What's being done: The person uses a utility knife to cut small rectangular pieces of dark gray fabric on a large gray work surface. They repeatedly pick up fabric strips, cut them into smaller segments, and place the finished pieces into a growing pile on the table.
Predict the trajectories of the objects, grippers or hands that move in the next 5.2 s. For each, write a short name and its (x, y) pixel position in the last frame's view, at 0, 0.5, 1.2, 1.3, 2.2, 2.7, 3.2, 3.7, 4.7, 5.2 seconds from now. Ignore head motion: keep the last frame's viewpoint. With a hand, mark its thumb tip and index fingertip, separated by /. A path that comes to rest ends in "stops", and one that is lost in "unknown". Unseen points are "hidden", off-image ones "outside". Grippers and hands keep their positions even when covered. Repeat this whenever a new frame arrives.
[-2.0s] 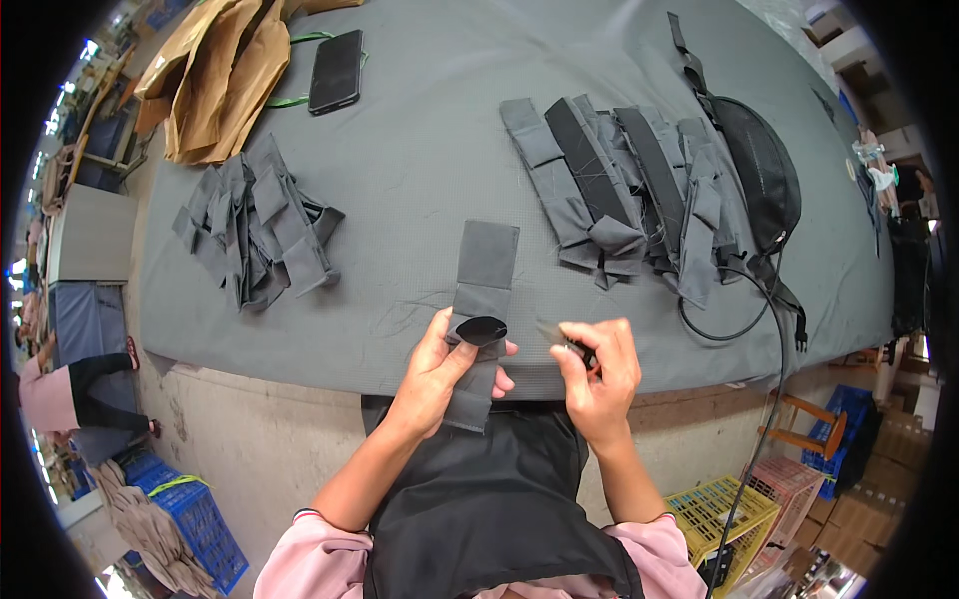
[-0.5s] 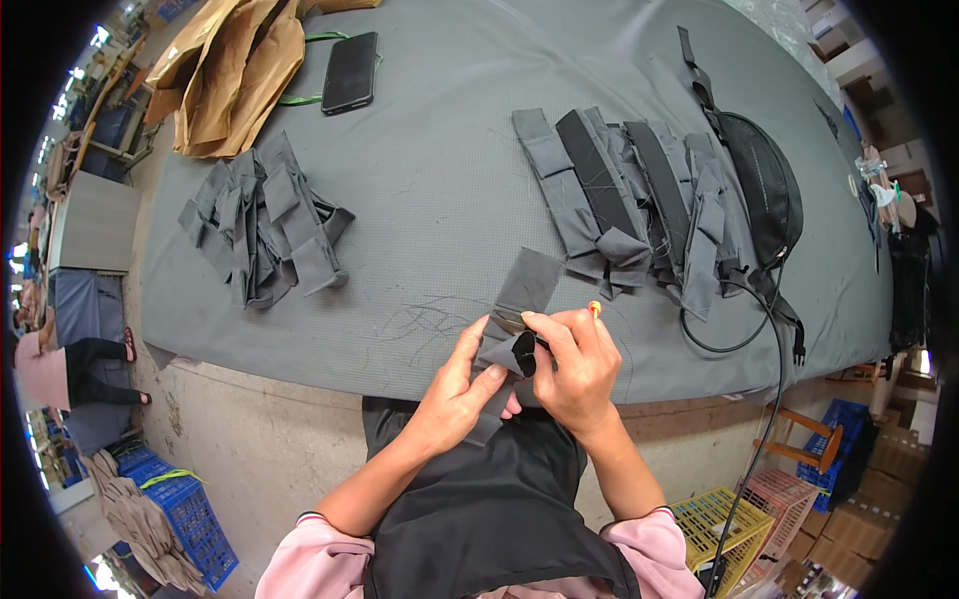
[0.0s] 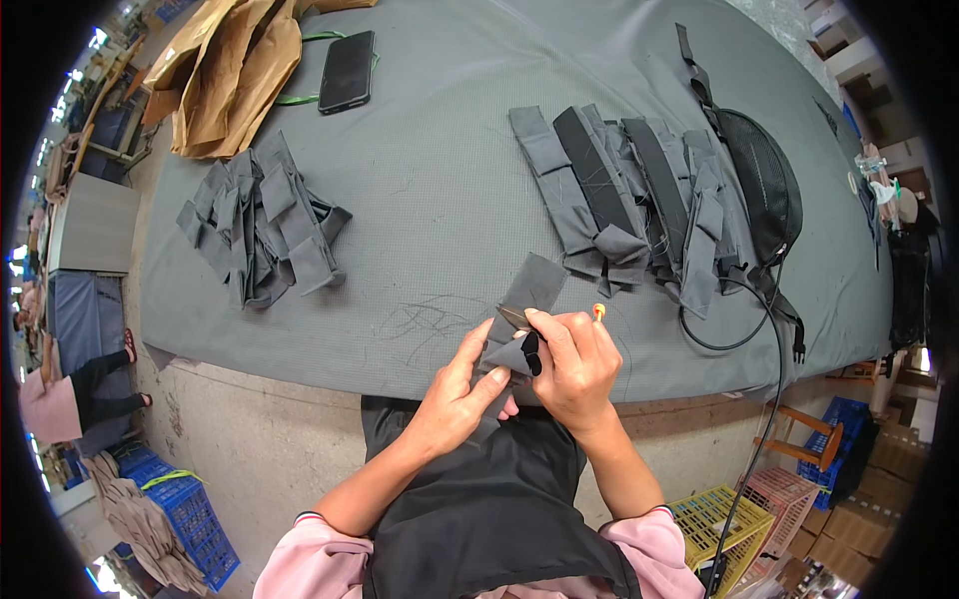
gray fabric strip with loops: (506, 343) (507, 345) (505, 344) (501, 341) (436, 302) (435, 296) (428, 292) (430, 296) (441, 312) (448, 310)
black thread snips: (526, 322) (528, 324) (538, 331) (540, 327) (501, 401) (475, 406) (510, 402) (506, 394) (477, 437) (501, 382)
left hand: (508, 371)/(501, 323) (506, 370)/(500, 321) (504, 366)/(500, 319) (500, 359)/(497, 318) (421, 279)/(432, 267) (421, 277)/(424, 264) (411, 275)/(426, 264) (405, 277)/(431, 271) (430, 285)/(444, 274) (437, 283)/(449, 270)
right hand: (542, 333)/(536, 310) (538, 332)/(539, 316) (536, 333)/(537, 316) (535, 328)/(539, 313) (498, 405)/(503, 388) (480, 413)/(481, 390) (501, 403)/(506, 386) (477, 396)/(489, 383) (463, 444)/(458, 410) (508, 392)/(506, 366)

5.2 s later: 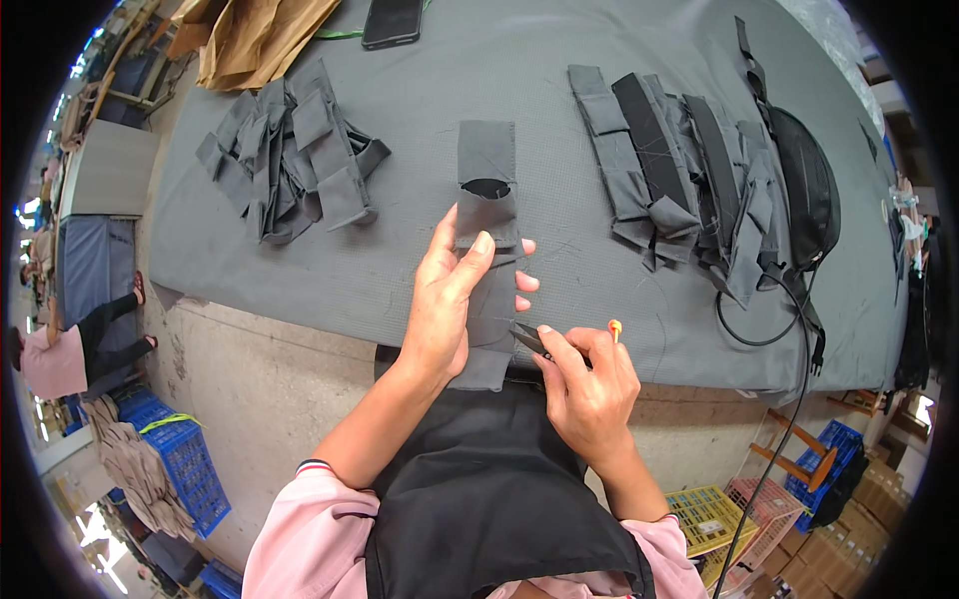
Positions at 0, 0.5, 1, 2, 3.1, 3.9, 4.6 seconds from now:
gray fabric strip with loops: (491, 261) (497, 261) (496, 265) (503, 264) (522, 313) (530, 321) (543, 331)
black thread snips: (538, 344) (540, 346) (538, 354) (511, 349) (569, 343) (579, 303) (606, 325)
left hand: (485, 228)/(496, 218) (489, 236)/(497, 217) (487, 239)/(498, 225) (498, 252)/(502, 219) (517, 322)/(510, 292) (523, 330)/(517, 297) (535, 349)/(541, 332)
right hand: (542, 356)/(547, 328) (522, 354)/(538, 321) (534, 362)/(542, 337) (513, 351)/(520, 343) (541, 335)/(550, 310) (582, 319)/(592, 292) (577, 309)/(588, 302)

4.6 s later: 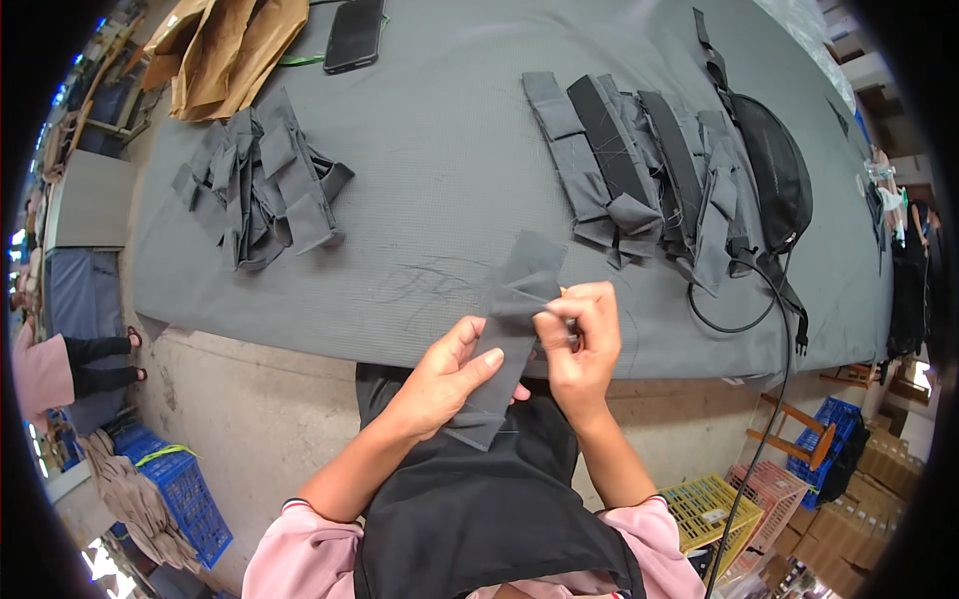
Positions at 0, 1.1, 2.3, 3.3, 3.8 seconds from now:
gray fabric strip with loops: (509, 335) (466, 359) (476, 341) (467, 340) (619, 340)
black thread snips: (571, 325) (536, 348) (532, 346) (542, 317) (477, 187)
left hand: (503, 354)/(509, 337) (489, 354)/(478, 319) (498, 371)/(483, 320) (484, 365)/(479, 315) (596, 381)/(610, 359)
right hand: (541, 312)/(550, 304) (523, 353)/(536, 329) (520, 351)/(525, 327) (530, 326)/(537, 298) (501, 201)/(497, 188)

